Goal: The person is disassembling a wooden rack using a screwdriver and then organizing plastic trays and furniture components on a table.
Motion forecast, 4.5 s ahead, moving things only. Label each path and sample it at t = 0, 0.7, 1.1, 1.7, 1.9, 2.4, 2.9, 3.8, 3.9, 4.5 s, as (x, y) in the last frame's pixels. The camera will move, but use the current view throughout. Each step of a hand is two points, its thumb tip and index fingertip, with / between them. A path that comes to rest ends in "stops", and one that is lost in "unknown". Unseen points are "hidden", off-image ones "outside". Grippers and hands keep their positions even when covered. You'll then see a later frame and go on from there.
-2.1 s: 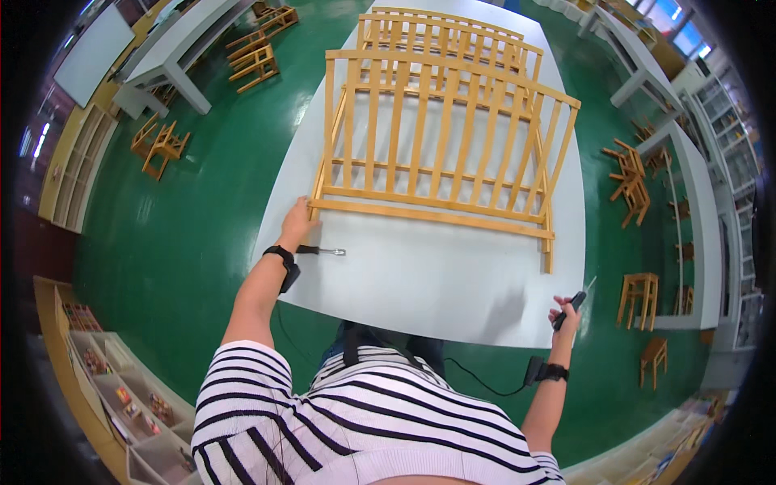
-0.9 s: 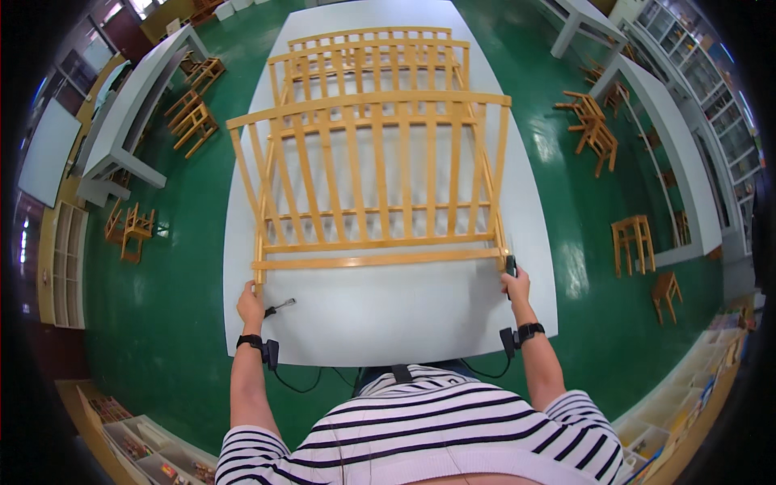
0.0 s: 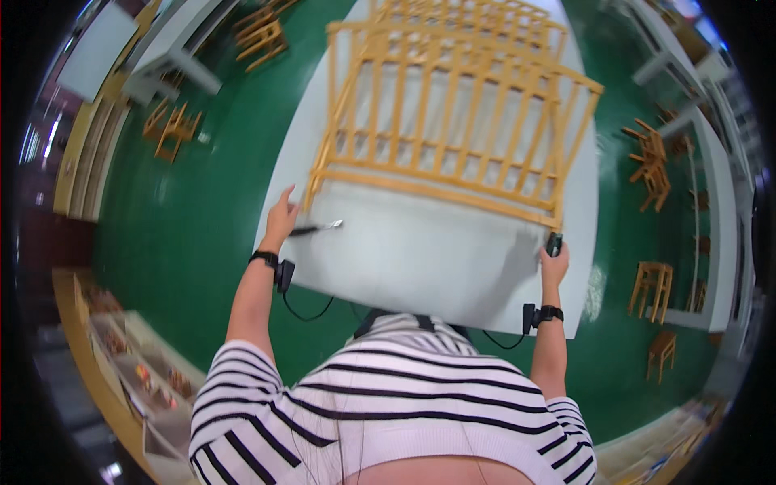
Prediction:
green and black screwdriver: (554, 244) (437, 252) (429, 266) (316, 295) (266, 276) (200, 217) (139, 165) (141, 85) (141, 82) (150, 58)
black-handled socket wrench: (314, 229) (340, 259) (416, 266) (324, 282) (273, 264) (207, 210) (143, 160) (144, 82) (144, 80) (152, 56)
left hand: (294, 210)/(291, 191) (349, 267)/(335, 260) (417, 277)/(406, 274) (312, 314)/(307, 302) (251, 321)/(249, 313) (188, 285)/(190, 281) (168, 282)/(170, 285) (150, 91)/(156, 88) (150, 86)/(156, 83) (161, 64)/(159, 65)
right hand: (540, 245)/(553, 240) (438, 260)/(450, 243) (422, 254)/(414, 255) (322, 277)/(312, 276) (280, 261)/(274, 258) (218, 205)/(221, 207) (155, 158)/(157, 160) (153, 88)/(157, 84) (153, 84)/(157, 80) (159, 62)/(160, 63)

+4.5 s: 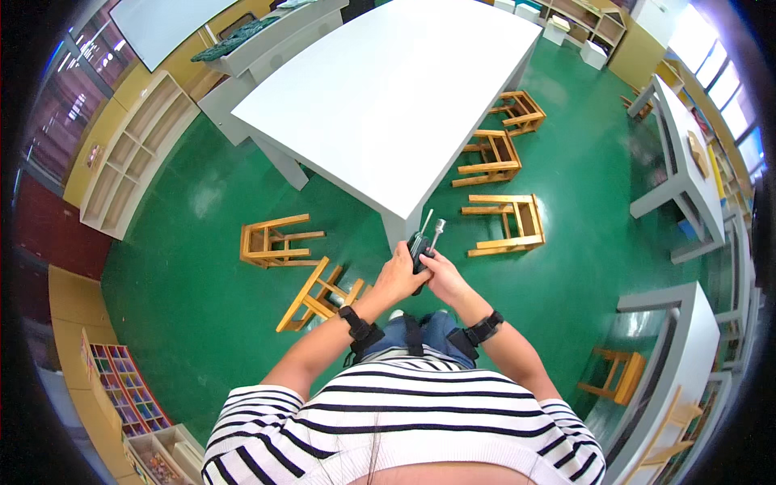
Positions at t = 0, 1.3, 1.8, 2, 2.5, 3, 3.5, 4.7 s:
green and black screwdriver: (417, 245) (393, 185) (397, 181) (397, 181) (397, 181) (397, 181) (397, 181) hidden
black-handled socket wrench: (430, 249) (394, 169) (406, 163) (406, 163) (406, 163) (406, 163) (406, 163) hidden
left hand: (429, 267)/(407, 244) (396, 188)/(376, 198) (390, 194)/(373, 200) (392, 237)/(394, 249) (431, 331)/(423, 330) (519, 277)/(515, 290) (493, 407)/(495, 405) outside
right hand: (421, 252)/(415, 243) (397, 187)/(396, 175) (423, 185)/(415, 165) (484, 205)/(482, 202) (579, 322)/(578, 322) (589, 292)/(587, 293) (537, 235)/(529, 237) (260, 429)/(264, 430)

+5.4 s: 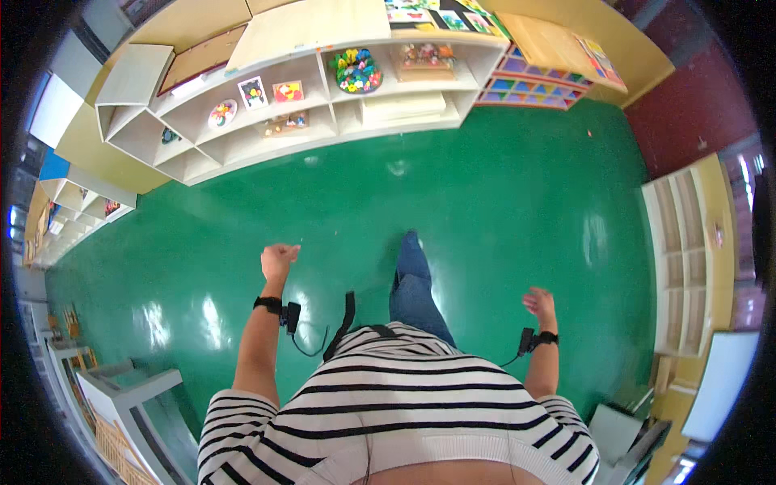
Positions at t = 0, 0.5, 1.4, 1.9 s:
left hand: (296, 254)/(291, 263) (331, 195)/(333, 200) (354, 122)/(356, 125) (356, 136)/(358, 139)
right hand: (533, 286)/(528, 284) (485, 142)/(485, 143) (443, 122)/(442, 110) (443, 123)/(441, 126)

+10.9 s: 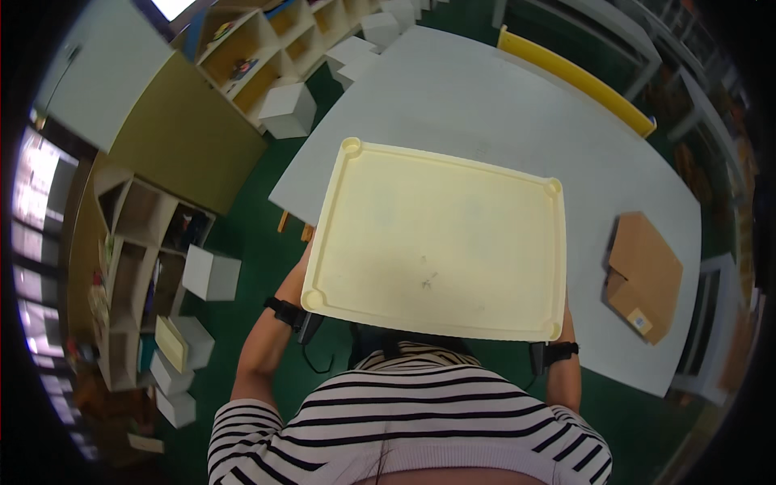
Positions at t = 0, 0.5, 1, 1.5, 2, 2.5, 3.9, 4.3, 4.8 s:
cream plastic tray: hidden (452, 195) (456, 164) (459, 147) (459, 147) (459, 147) (459, 147) (459, 147) (467, 154)
small metal screws: hidden (434, 226) (438, 190) (436, 167) (436, 167) (441, 171) (478, 184) (472, 204) hidden

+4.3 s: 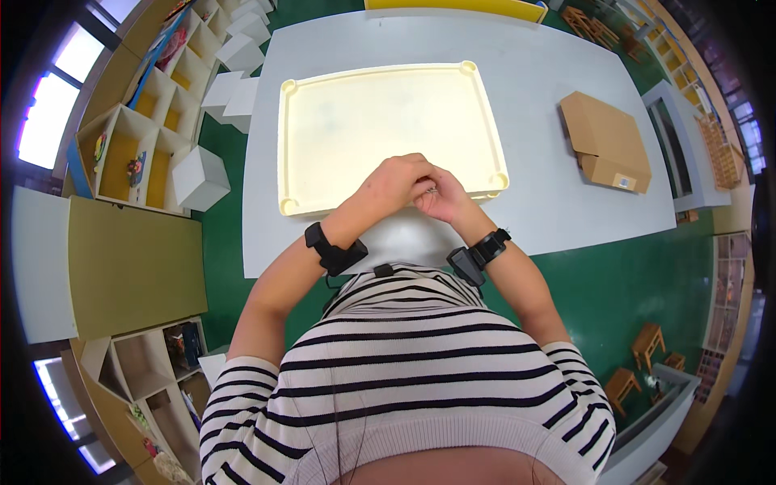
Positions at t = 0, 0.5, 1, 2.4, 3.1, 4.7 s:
cream plastic tray: (390, 135) (394, 136) (391, 137) outside (379, 35) (540, 75)
left hand: (430, 182)/(433, 173) (374, 205)/(376, 185) (369, 207)/(371, 191) (250, 81)/(220, 65) (304, 128)/(302, 119) (328, 224)/(331, 209)
right hand: (421, 163)/(422, 168) (520, 216)/(518, 220) (519, 203)/(521, 199) (585, 122)/(580, 109) (520, 123)/(529, 103) (568, 122)/(568, 121)

